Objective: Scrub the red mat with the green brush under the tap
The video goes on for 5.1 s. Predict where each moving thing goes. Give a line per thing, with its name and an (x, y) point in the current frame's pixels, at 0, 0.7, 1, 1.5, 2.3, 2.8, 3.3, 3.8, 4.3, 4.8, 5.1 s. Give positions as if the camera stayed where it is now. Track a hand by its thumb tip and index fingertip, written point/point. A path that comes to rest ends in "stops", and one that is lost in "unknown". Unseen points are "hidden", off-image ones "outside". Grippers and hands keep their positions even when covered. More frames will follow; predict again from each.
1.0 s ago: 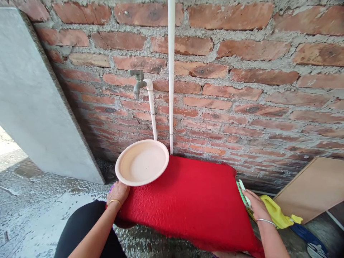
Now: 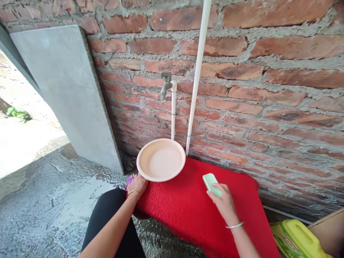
green scrub brush: (231, 191) (192, 176) (207, 181) (282, 223) (269, 219) (233, 207) (230, 205) (248, 213) (229, 215) (232, 215) (169, 211)

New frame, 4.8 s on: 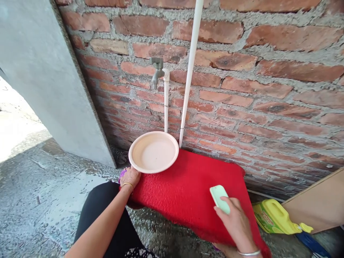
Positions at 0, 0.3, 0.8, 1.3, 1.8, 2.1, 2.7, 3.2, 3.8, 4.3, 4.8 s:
green scrub brush: (221, 199) (163, 200) (232, 212) (174, 191) (227, 201) (162, 205) (249, 228) (227, 218) (255, 230) (167, 196) (228, 198)
right hand: (219, 206)/(218, 200) (167, 212)/(164, 204) (224, 215)/(226, 209) (175, 201)/(173, 192) (221, 203)/(225, 200) (166, 218)/(163, 207) (242, 228)/(245, 224) (226, 225)/(226, 217) (248, 230)/(252, 227) (170, 207)/(167, 200) (225, 200)/(225, 199)

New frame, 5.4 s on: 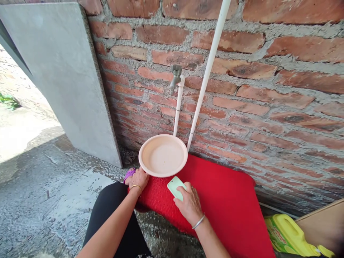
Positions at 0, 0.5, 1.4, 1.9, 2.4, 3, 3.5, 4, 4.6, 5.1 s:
green scrub brush: (177, 188) (249, 204) (227, 188) (201, 179) (220, 181) (201, 177) (211, 173) (203, 166) (236, 174) (207, 175)
right hand: (179, 198)/(178, 192) (242, 205)/(243, 204) (223, 192)/(224, 189) (200, 186)/(199, 181) (217, 186)/(218, 182) (200, 183)/(200, 179) (207, 177)/(208, 174) (199, 171)/(199, 168) (233, 178)/(234, 176) (205, 181)/(206, 177)

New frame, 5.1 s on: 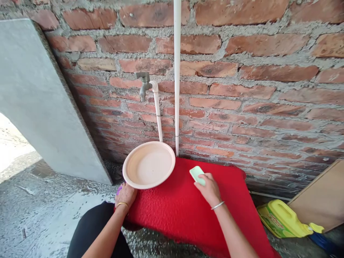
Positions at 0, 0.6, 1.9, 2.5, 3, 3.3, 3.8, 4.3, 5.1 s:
green scrub brush: (198, 176) (245, 188) (257, 198) (235, 180) (187, 164) (234, 169) (252, 192) (256, 204) (182, 188)
right hand: (197, 182)/(197, 178) (241, 191)/(243, 189) (251, 200)/(252, 198) (233, 184)/(234, 182) (188, 170)/(187, 165) (232, 172)/(233, 170) (252, 189)/(250, 189) (256, 197)/(253, 199) (183, 198)/(182, 191)

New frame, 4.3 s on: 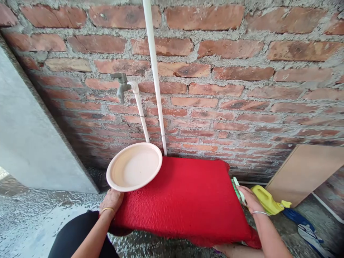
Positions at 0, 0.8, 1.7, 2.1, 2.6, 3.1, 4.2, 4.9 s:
green scrub brush: (239, 191) (171, 186) (194, 178) (177, 181) (226, 185) (191, 191) (197, 206) (194, 224)
right hand: (238, 185)/(237, 187) (172, 195)/(171, 189) (193, 184)/(194, 180) (178, 187)/(178, 182) (219, 187)/(222, 185) (193, 201)/(191, 194) (201, 217)/(197, 208) (210, 237)/(194, 220)

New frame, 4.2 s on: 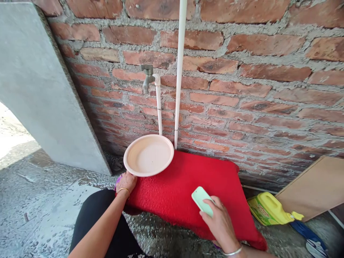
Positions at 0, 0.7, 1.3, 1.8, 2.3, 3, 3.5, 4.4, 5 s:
green scrub brush: (204, 201) (200, 217) (226, 226) (245, 218) (260, 223) (255, 210) (181, 196) (170, 206) (176, 192)
right hand: (207, 212)/(203, 203) (215, 231)/(200, 213) (239, 242)/(223, 216) (252, 234)/(243, 217) (260, 228)/(258, 220) (248, 211)/(248, 208) (185, 206)/(181, 197) (174, 216)/(169, 207) (179, 200)/(176, 193)

